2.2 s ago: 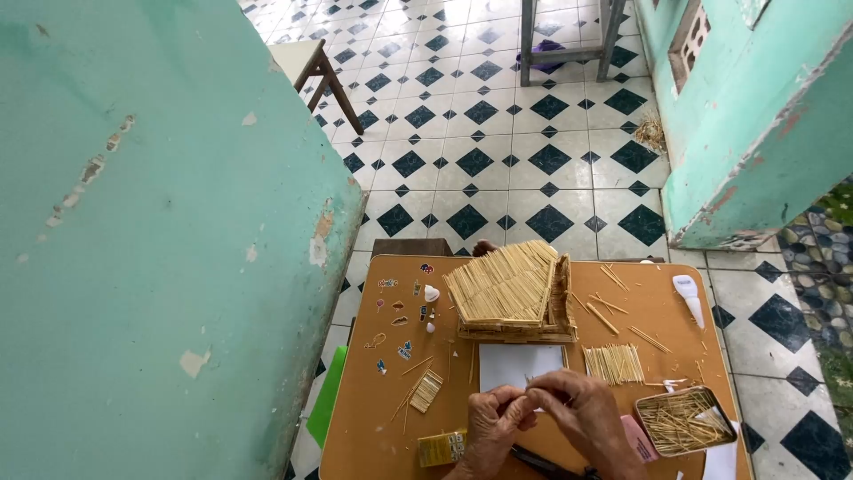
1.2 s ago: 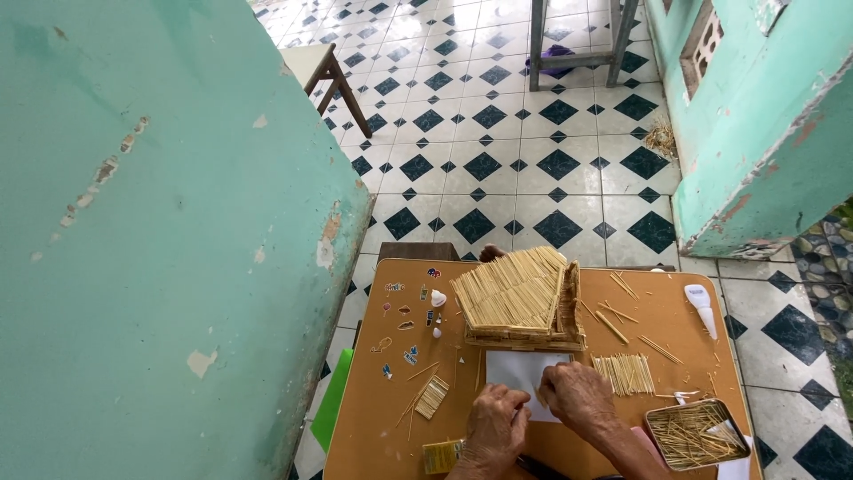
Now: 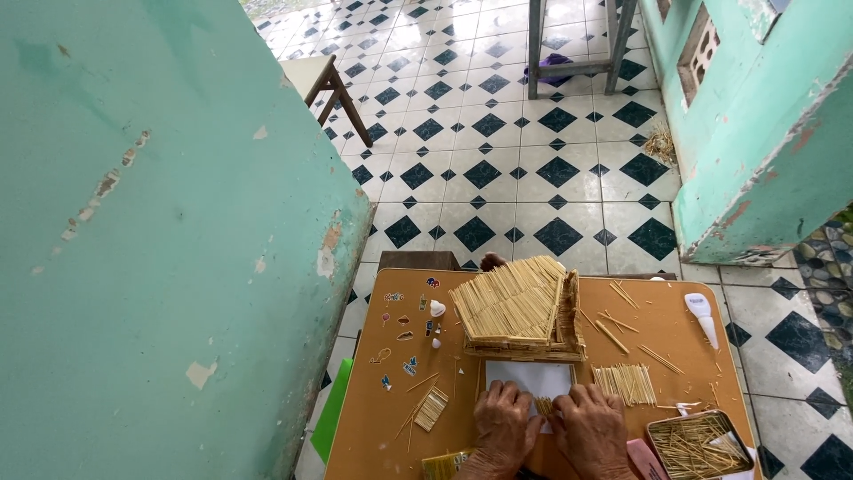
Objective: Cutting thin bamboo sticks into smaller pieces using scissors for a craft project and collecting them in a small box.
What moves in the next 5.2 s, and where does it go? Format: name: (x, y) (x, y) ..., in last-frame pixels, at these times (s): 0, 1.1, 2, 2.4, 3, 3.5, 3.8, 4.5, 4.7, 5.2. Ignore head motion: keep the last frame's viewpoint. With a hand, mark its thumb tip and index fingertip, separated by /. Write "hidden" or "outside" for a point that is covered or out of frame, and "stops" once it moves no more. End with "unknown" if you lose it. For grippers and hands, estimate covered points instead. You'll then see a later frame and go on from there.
left hand: (543, 417)/(528, 398) (532, 401)/(533, 398) (539, 396)/(530, 394) (543, 403)/(540, 399) (527, 422)/(524, 420) (531, 435)/(529, 433) (533, 441)/(530, 439) (532, 459)/(529, 459) (526, 458)/(525, 456) (534, 456)/(531, 458)
right hand: (549, 417)/(559, 406) (551, 435)/(545, 413) (551, 413)/(555, 415) (662, 432)/(661, 412) (680, 465)/(683, 431) (690, 457)/(684, 441) (681, 462)/(675, 439) (680, 457)/(682, 448) (684, 464)/(681, 444) (692, 467)/(681, 451)

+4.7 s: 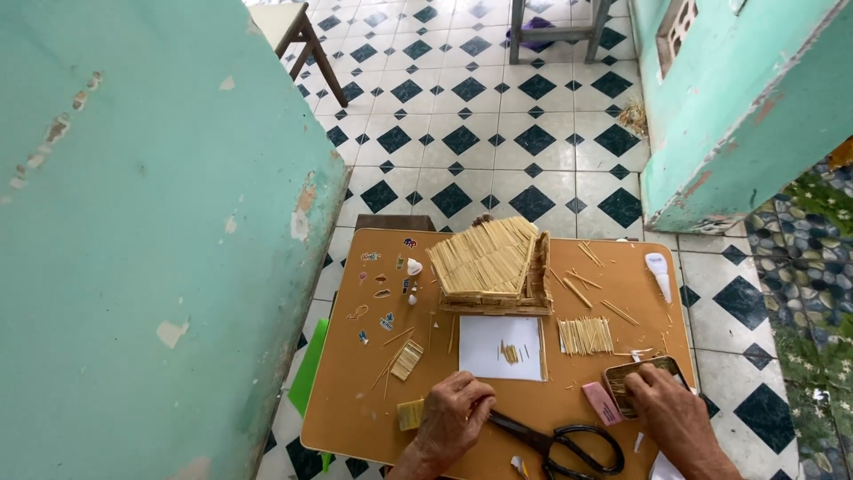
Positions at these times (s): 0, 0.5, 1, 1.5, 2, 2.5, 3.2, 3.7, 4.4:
left hand: (493, 397)/(491, 395) (500, 394)/(497, 396) (512, 400)/(509, 400) (513, 407)/(511, 405) (520, 410)/(517, 410) (518, 406)/(515, 404) (520, 409)/(518, 407) (529, 407)/(527, 407) (534, 405)/(531, 402)

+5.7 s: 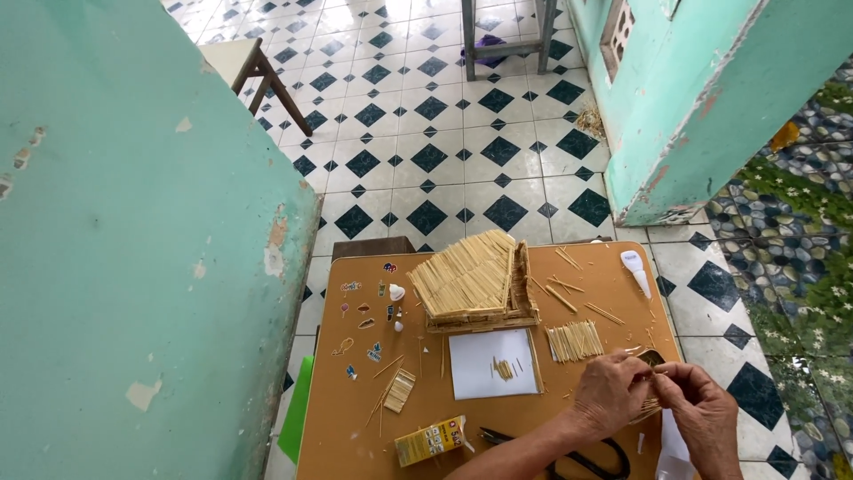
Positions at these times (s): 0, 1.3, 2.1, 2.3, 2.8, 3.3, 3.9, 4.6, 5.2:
bundle of long thin bamboo sticks: (650, 373) (638, 373) (665, 367) (675, 372) (653, 366) (610, 351) (605, 355) (608, 354) (635, 363)
left hand: (649, 375)/(650, 372) (644, 371)/(641, 372) (643, 389)/(637, 383) (639, 389)/(651, 366) (648, 378)/(656, 372) (611, 359)/(614, 358) (593, 355)/(596, 356) (595, 356)/(596, 360) (625, 366)/(626, 366)
right hand: (659, 377)/(656, 373) (642, 379)/(643, 371) (678, 367)/(679, 361) (690, 363)/(688, 359) (654, 370)/(664, 352) (624, 412)/(612, 384) (632, 408)/(620, 391) (634, 409)/(619, 388) (649, 379)/(651, 361)

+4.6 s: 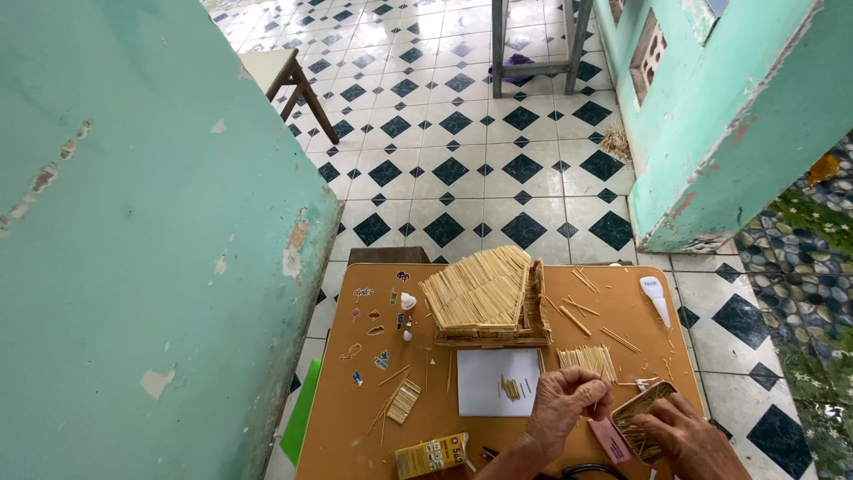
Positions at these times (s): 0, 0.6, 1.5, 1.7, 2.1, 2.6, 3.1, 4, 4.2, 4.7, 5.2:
bundle of long thin bamboo sticks: (620, 383) (648, 395) (673, 402) (670, 402) (672, 401) (669, 414) (641, 416) (587, 422) hidden hidden hidden
left hand: (606, 384)/(607, 388) (638, 397)/(639, 397) (671, 409)/(668, 413) (668, 412)/(663, 416) (671, 424)/(671, 406) (660, 416)/(667, 410) (651, 425)/(650, 416) (589, 422)/(590, 418) (583, 428)/(582, 426) (577, 433)/(576, 422) (553, 412)/(555, 410)
right hand: (647, 444)/(631, 420) (663, 414)/(666, 395) (667, 406)/(679, 384) (665, 412)/(667, 394) (669, 411)/(668, 406) (655, 421)/(653, 393) (639, 431)/(644, 405) (572, 432)/(575, 426) (573, 439)/(567, 418) (569, 438)/(566, 418) (567, 437)/(562, 426)

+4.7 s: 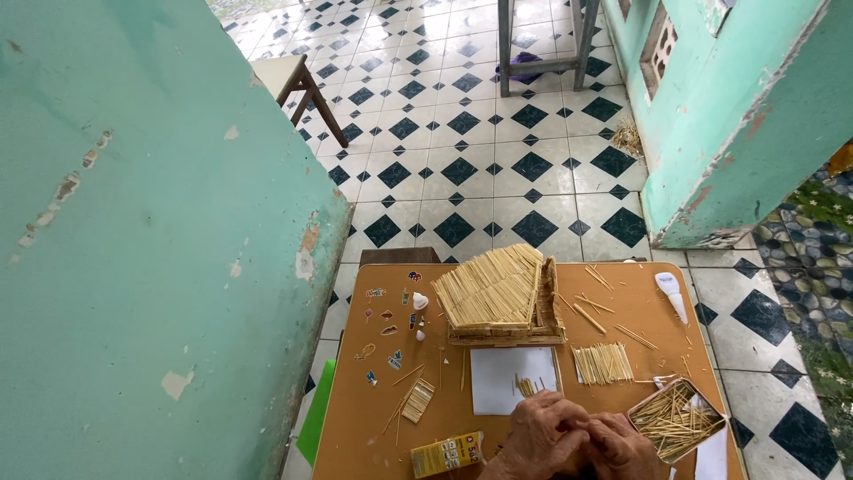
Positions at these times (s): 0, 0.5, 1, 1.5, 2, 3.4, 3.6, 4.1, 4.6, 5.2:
left hand: (589, 430)/(588, 419) (565, 408)/(566, 406) (590, 438)/(592, 438) (595, 440)/(590, 451) (592, 436)/(589, 445) (577, 414)/(592, 416) (580, 428)/(589, 409) (573, 424)/(581, 415) (580, 434)/(586, 424) (586, 435)/(590, 424)
right hand: (582, 436)/(578, 415) (580, 434)/(575, 423) (588, 432)/(587, 424) (592, 434)/(580, 413) (593, 428)/(577, 412) (566, 442)/(552, 416) (552, 439)/(539, 412) (583, 446)/(571, 422) (585, 442)/(576, 419) (580, 437)/(574, 416)

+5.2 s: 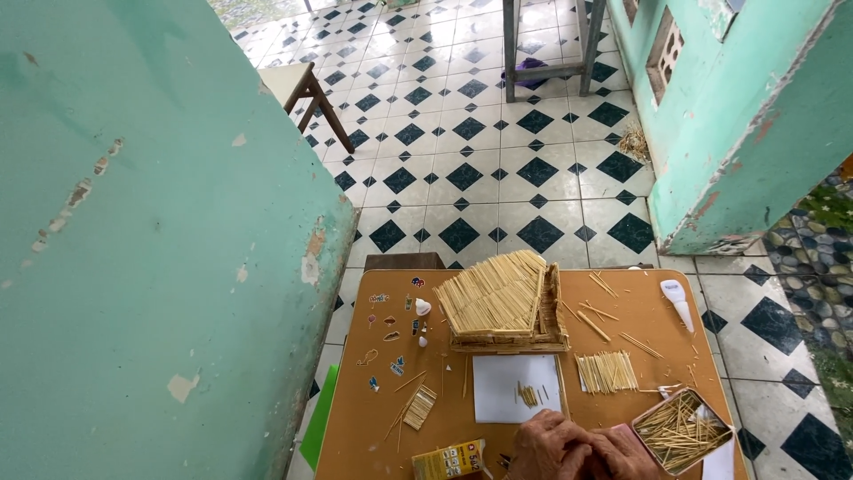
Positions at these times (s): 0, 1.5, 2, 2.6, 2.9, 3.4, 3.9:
bundle of long thin bamboo sticks: hidden (581, 430) (616, 425) stops
left hand: (588, 446)/(592, 435) (570, 444)/(577, 414) (606, 436)/(607, 426) (605, 435)/(604, 426) (603, 433)/(601, 424) (608, 433)/(605, 430) (607, 436)/(606, 437)
right hand: (583, 448)/(576, 426) (581, 441)/(582, 428) (601, 430)/(605, 417) (626, 439)/(626, 411) (614, 428)/(644, 393) (616, 427)/(616, 426) (616, 439)/(612, 428)

